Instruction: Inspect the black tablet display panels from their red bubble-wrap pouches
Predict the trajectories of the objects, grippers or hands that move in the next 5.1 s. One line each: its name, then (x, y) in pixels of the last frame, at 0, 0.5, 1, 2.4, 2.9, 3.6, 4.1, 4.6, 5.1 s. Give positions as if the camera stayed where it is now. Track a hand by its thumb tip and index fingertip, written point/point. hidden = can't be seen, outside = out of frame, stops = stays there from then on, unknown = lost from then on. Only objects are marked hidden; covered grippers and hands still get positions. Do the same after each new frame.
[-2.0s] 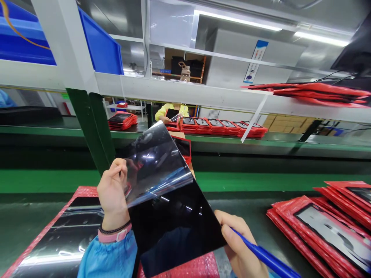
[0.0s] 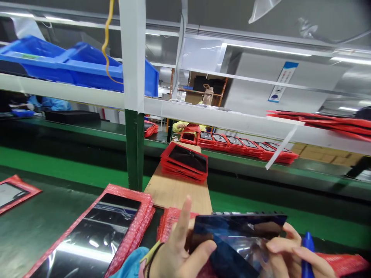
black tablet display panel: (239, 246) (239, 246) (231, 242) (218, 240) (222, 244) (211, 261) outside outside (84, 256)
blue pen: (307, 255) (289, 243) (284, 239) hidden hidden (259, 235) (212, 239) (214, 250) (232, 260)
red bubble-wrap pouch: (177, 228) (177, 228) (177, 228) (177, 228) (177, 228) (177, 228) (177, 228) outside outside
left hand: (206, 244)/(182, 192) (219, 273)/(206, 211) (211, 244)/(202, 206) (187, 200)/(204, 207) (196, 201)/(203, 209) (188, 195)/(188, 180) (160, 262)/(154, 260) (176, 262)/(171, 247) (86, 227)/(94, 218)
right hand: (267, 239)/(293, 253) (263, 230)/(281, 231) (260, 226)/(274, 224) unknown

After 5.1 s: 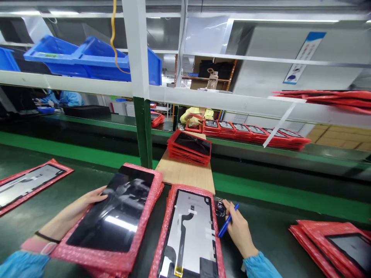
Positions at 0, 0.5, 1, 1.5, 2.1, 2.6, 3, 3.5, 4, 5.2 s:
black tablet display panel: (114, 208) (117, 200) stops
black tablet display panel: (190, 236) (190, 236) (190, 236) (190, 236) (195, 234) (203, 202) (206, 182) (198, 176) (201, 177) (208, 176)
blue pen: (229, 220) (255, 240) (238, 271) (231, 263) (238, 254) (279, 243) (270, 214) (244, 202) (247, 204) (261, 200)
red bubble-wrap pouch: (113, 218) (131, 187) stops
left hand: (114, 190)/(118, 186) (111, 179)/(108, 174) (169, 231)/(174, 218) (167, 229)/(171, 215) (192, 222)/(192, 215) (193, 186)/(190, 171) (193, 166)/(190, 153) (189, 167)/(188, 158) (191, 168)/(189, 154) (196, 183)/(209, 183)
right hand: (225, 216)/(222, 208) (231, 221)/(235, 230) (203, 239)/(213, 258) (203, 248)/(216, 264) (219, 234)/(221, 252) (253, 211)/(243, 204) (240, 188)/(234, 181) (221, 179)/(222, 184) (223, 179)/(229, 192) (247, 188)/(237, 188)

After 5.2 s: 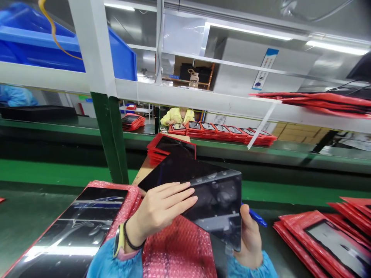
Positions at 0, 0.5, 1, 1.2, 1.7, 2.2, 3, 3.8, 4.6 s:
black tablet display panel: (194, 193) (210, 194) (213, 195) (219, 192) (176, 178) (167, 174) (171, 195) (174, 213) (178, 217)
blue pen: (257, 218) (259, 237) (260, 244) (267, 246) (235, 227) (218, 239) (249, 253) (253, 243) hidden
left hand: (181, 202)/(196, 200) (199, 240)/(203, 239) (183, 204)/(187, 209) (173, 179)/(172, 187) (134, 173)/(136, 172) (123, 172)/(124, 173) (124, 171)/(124, 176) (139, 172)/(138, 177) (144, 181)/(151, 187)
right hand: (241, 204)/(228, 203) (238, 222)/(226, 194) (239, 229)/(228, 195) (252, 232)/(234, 200) (214, 212)/(216, 189) (190, 230)/(196, 192) (214, 230)/(213, 209) (219, 218)/(217, 214) unknown

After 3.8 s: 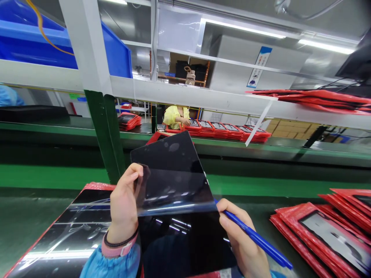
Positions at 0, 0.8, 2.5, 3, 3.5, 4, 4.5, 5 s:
black tablet display panel: (177, 212) (181, 216) (211, 220) (226, 216) (225, 216) (213, 219) stops
blue pen: (255, 238) hidden hidden hidden (270, 204) (265, 208) (263, 206) (261, 206)
left hand: (139, 172)/(139, 178) (145, 181)/(152, 188) (174, 217)/(187, 232) (189, 229)/(180, 197) (192, 238)/(184, 202) (197, 220)/(185, 176) (168, 198)/(179, 174) (182, 202)/(178, 168)

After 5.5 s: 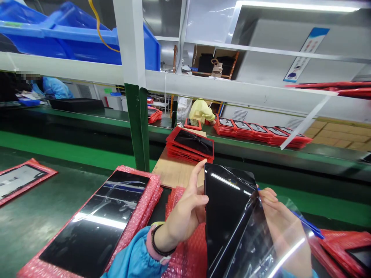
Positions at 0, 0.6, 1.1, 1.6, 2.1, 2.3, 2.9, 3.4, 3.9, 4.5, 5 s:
black tablet display panel: (235, 224) (231, 226) (231, 226) (228, 223) (192, 236) (191, 228) (166, 255) (90, 228) (96, 223) stops
blue pen: (304, 222) (300, 221) (302, 224) (290, 218) (229, 220) (229, 221) (246, 239) (232, 232) (254, 248) outside outside
red bubble-wrap pouch: (188, 251) (188, 251) (188, 251) (188, 251) (188, 251) (188, 251) outside (93, 256) (105, 263) stops
left hand: (210, 199)/(201, 161) (205, 179)/(200, 158) (204, 180)/(202, 158) (198, 187)/(200, 163) (166, 235)/(163, 239) (170, 235)/(165, 240) (164, 226)/(164, 214) (91, 208)/(94, 202) (116, 208)/(114, 194) (171, 249)/(174, 230) (172, 236)/(170, 220)
right hand: (264, 199)/(271, 193) (261, 194)/(268, 195) (260, 193)/(269, 194) (256, 197)/(261, 183) (214, 213)/(217, 205) (215, 213)/(218, 206) (230, 221)/(227, 208) (230, 224)/(225, 209) (240, 234)/(240, 226) (208, 267)/outside (210, 263)/outside

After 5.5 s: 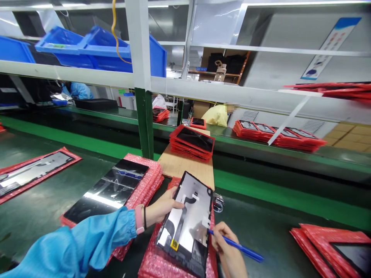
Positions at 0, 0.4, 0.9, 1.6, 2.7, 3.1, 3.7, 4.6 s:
black tablet display panel: (187, 222) (210, 194) (213, 182) (202, 162) (226, 180) (209, 172) (188, 157) (190, 171)
blue pen: (238, 246) (291, 243) (291, 226) (254, 196) (276, 222) (249, 208) (218, 209) (240, 219)
left hand: (187, 209)/(190, 193) (202, 172)/(199, 158) (202, 162)/(200, 150) (193, 169)/(196, 162) (191, 159)/(189, 165) (171, 153)/(173, 152) (155, 151)/(157, 151) (154, 150)/(157, 151)
right hand: (215, 228)/(216, 238) (260, 203)/(246, 195) (248, 191)/(241, 192) (239, 176)/(236, 167) (265, 210)/(234, 196) (227, 194)/(229, 180) (196, 198)/(205, 175) (212, 200)/(214, 190)

